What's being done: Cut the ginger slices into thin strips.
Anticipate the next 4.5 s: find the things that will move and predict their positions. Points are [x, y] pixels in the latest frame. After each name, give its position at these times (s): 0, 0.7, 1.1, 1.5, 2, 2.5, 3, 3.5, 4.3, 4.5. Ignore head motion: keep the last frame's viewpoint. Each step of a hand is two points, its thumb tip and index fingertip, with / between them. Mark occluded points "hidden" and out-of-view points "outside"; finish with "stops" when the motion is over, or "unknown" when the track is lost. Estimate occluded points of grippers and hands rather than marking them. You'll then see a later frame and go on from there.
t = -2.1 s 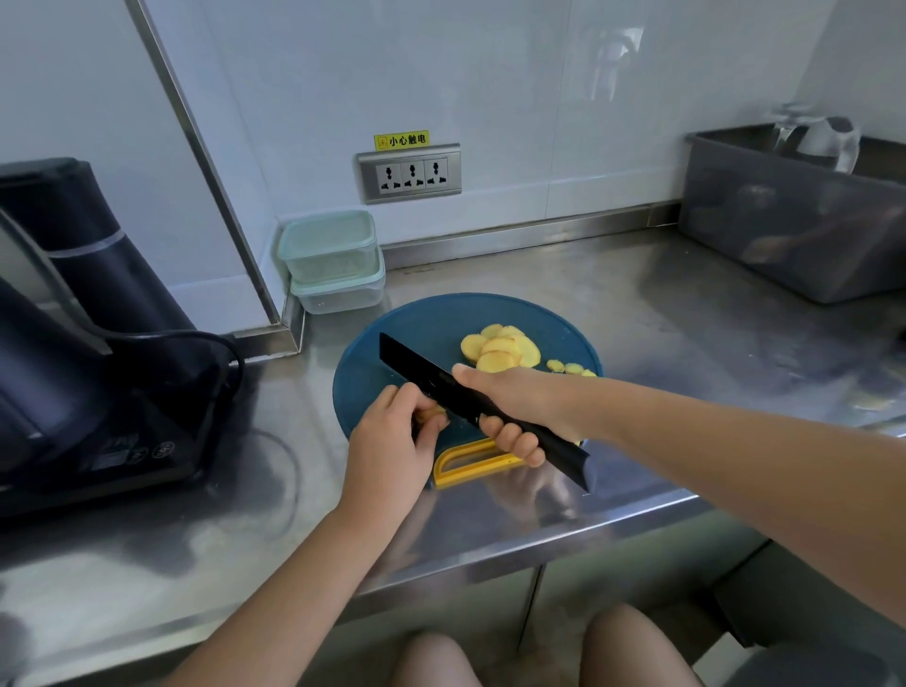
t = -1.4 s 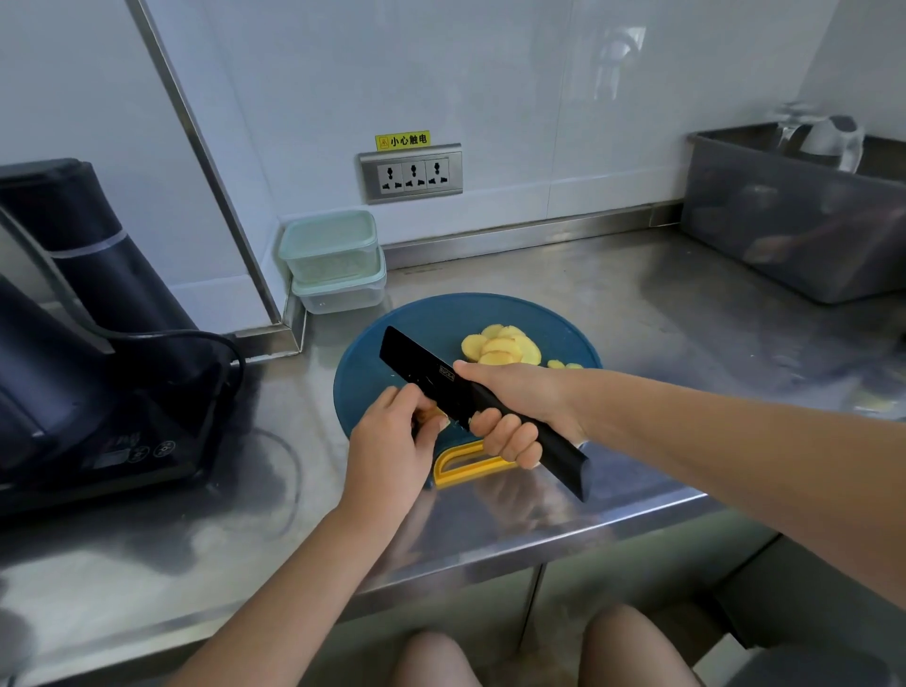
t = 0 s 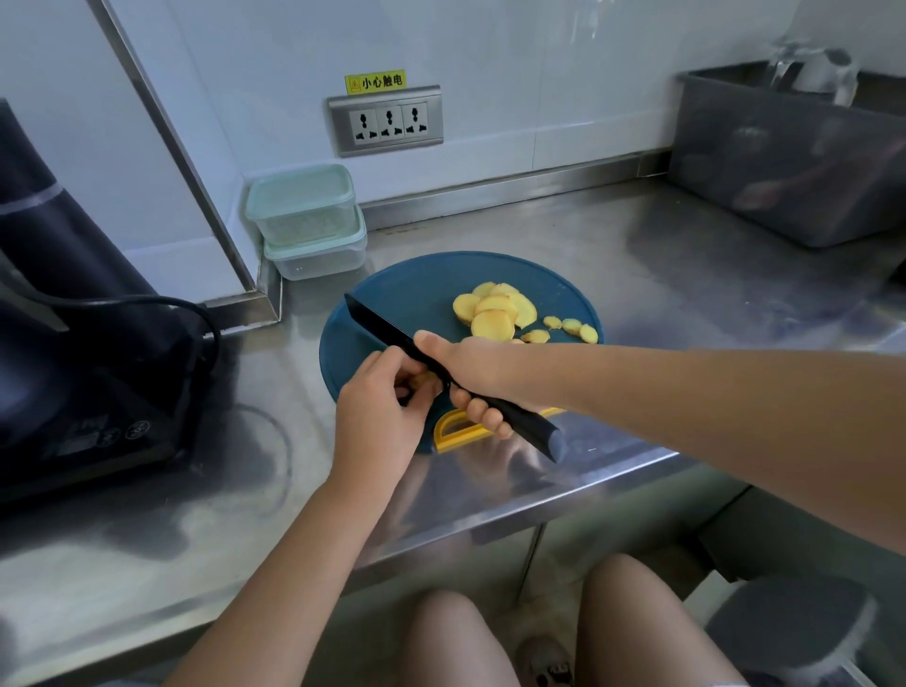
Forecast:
black kitchen knife: [443, 374] [446, 378] [434, 360] [450, 380] [472, 367] [473, 365] [464, 371] [447, 369] [433, 378] [429, 370]
right hand: [410, 335]/[461, 395] [413, 340]/[463, 398] [400, 322]/[447, 375] [421, 347]/[468, 407] [446, 326]/[490, 384] [439, 324]/[492, 378] [428, 329]/[484, 382] [411, 331]/[469, 383] [394, 345]/[451, 403] [391, 332]/[444, 386]

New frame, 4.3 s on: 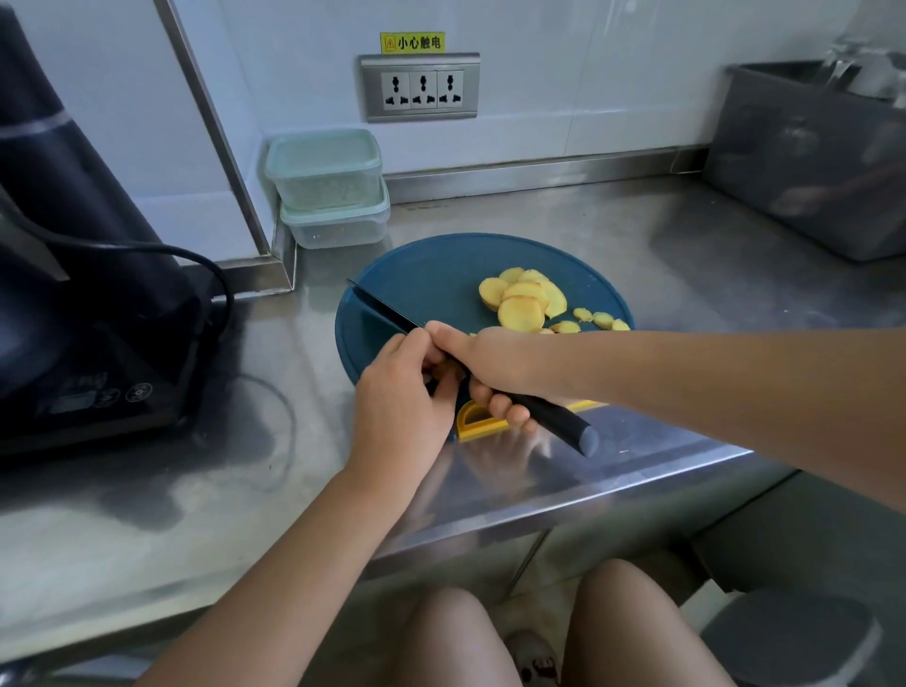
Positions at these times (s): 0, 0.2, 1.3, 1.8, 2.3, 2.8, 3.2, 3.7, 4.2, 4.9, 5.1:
black kitchen knife: [460, 363] [457, 353] [492, 355] [477, 358] [463, 351] [457, 358] [466, 360] [464, 360] [450, 352] [476, 346] [479, 353]
right hand: [420, 324]/[478, 391] [418, 310]/[473, 372] [456, 308]/[517, 371] [437, 312]/[503, 372] [428, 306]/[488, 365] [416, 318]/[472, 381] [430, 317]/[487, 383] [427, 318]/[488, 379] [417, 311]/[468, 376] [446, 297]/[500, 363] [446, 305]/[503, 370]

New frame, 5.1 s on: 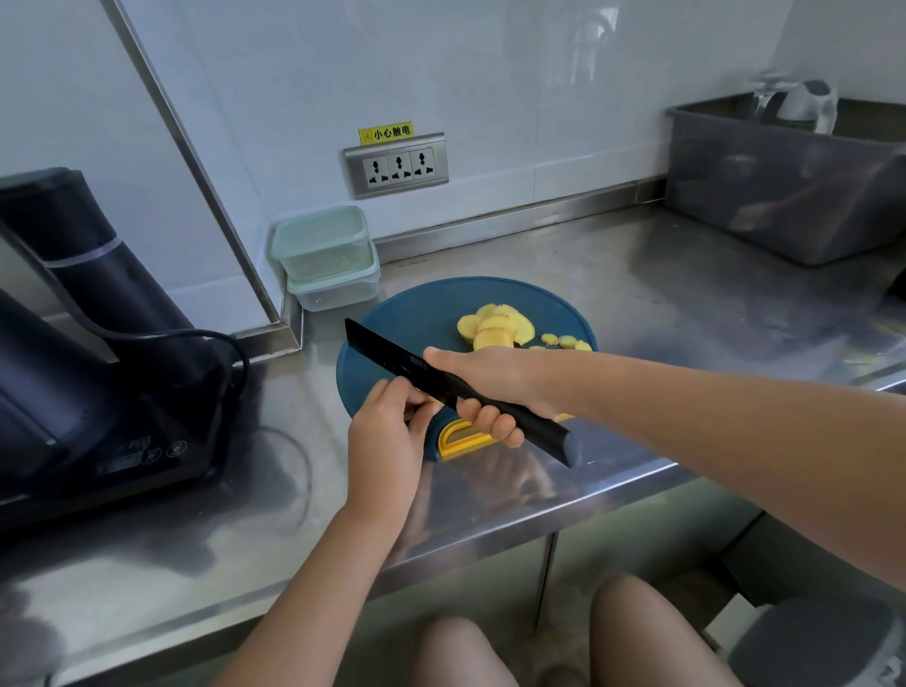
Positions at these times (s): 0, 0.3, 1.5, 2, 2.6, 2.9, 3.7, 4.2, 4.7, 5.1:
black kitchen knife: [450, 388] [448, 394] [438, 390] [435, 393] [425, 390] [439, 397] [433, 402] [431, 394] [422, 385] [444, 383]
left hand: [433, 403]/[425, 401] [429, 401]/[428, 398] [429, 396]/[426, 397] [426, 392]/[426, 390] [425, 393]/[423, 390] [429, 394]/[424, 389] [423, 392]/[416, 391] [422, 393]/[419, 377] [418, 397]/[418, 397] [427, 398]/[425, 397]
right hand: [420, 351]/[469, 400] [416, 357]/[467, 409] [408, 355]/[459, 406] [404, 356]/[457, 407] [393, 358]/[440, 406] [408, 362]/[462, 410] [401, 368]/[447, 420] [396, 359]/[437, 409] [389, 352]/[429, 403] [417, 346]/[461, 395]

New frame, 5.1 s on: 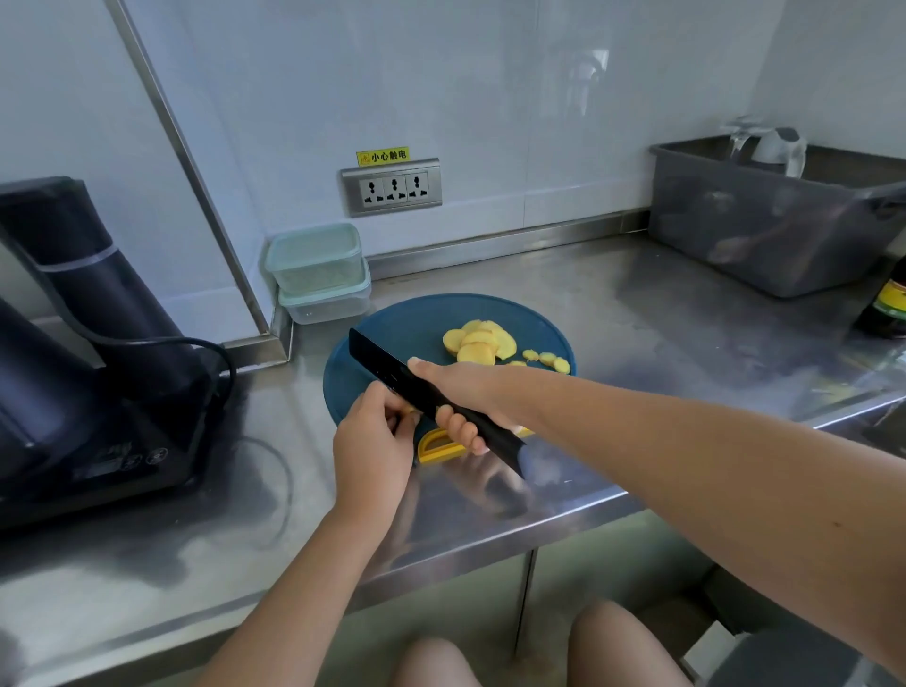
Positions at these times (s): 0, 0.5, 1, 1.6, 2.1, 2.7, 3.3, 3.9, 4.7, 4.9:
right hand: [403, 361]/[443, 410] [417, 359]/[457, 406] [406, 359]/[447, 409] [401, 361]/[443, 414] [398, 359]/[441, 409] [396, 356]/[436, 406] [386, 364]/[427, 417] [391, 374]/[439, 427] [376, 367]/[424, 413] [400, 375]/[451, 423]

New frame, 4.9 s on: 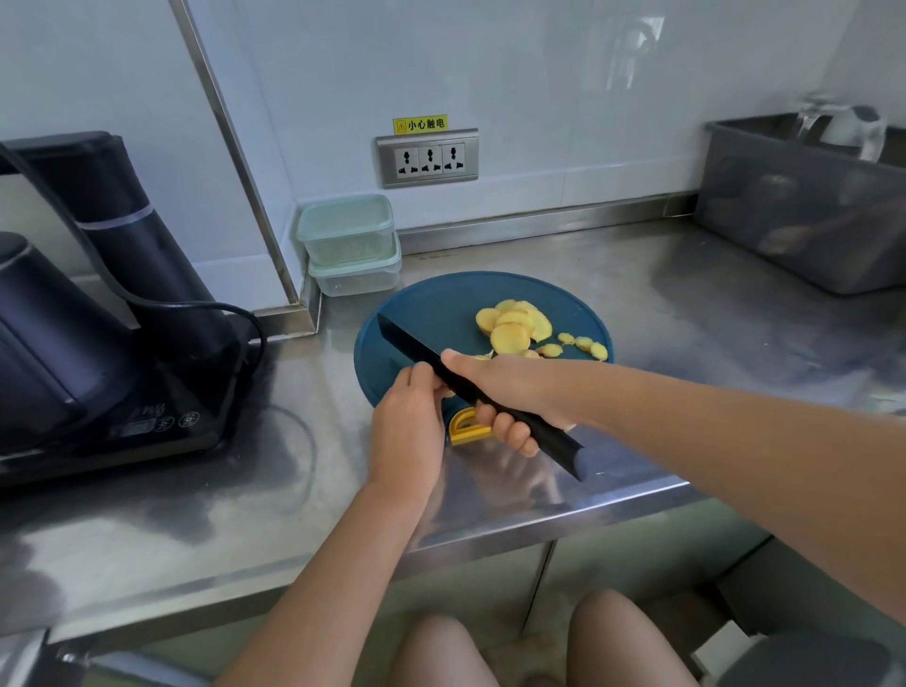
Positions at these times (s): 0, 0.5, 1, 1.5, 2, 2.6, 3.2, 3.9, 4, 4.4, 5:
black kitchen knife: [470, 391] [470, 392] [453, 386] [465, 393] [462, 388] [447, 375] [458, 375] [455, 371] [454, 371] stops
right hand: [434, 354]/[485, 407] [436, 354]/[485, 406] [417, 349]/[466, 401] [429, 358]/[484, 407] [425, 352]/[478, 401] [417, 341]/[460, 388] [434, 338]/[480, 386] [427, 335]/[473, 385] [425, 336]/[471, 386] [423, 339]/[469, 389] [419, 342]/[465, 392]

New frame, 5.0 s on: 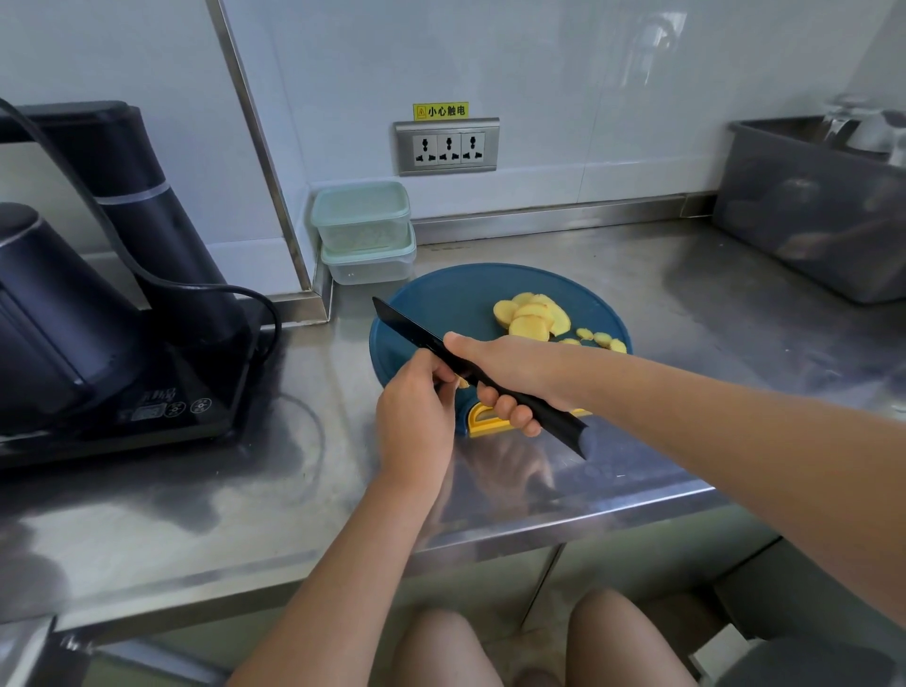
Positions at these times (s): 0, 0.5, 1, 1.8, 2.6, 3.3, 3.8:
black kitchen knife: [471, 373] [469, 375] [468, 376] [465, 373] [481, 366] [499, 353] [481, 374]
right hand: [440, 334]/[487, 388] [437, 339]/[481, 393] [437, 340]/[479, 394] [433, 337]/[476, 391] [462, 327]/[499, 379] [479, 312]/[516, 370] [455, 332]/[493, 389]

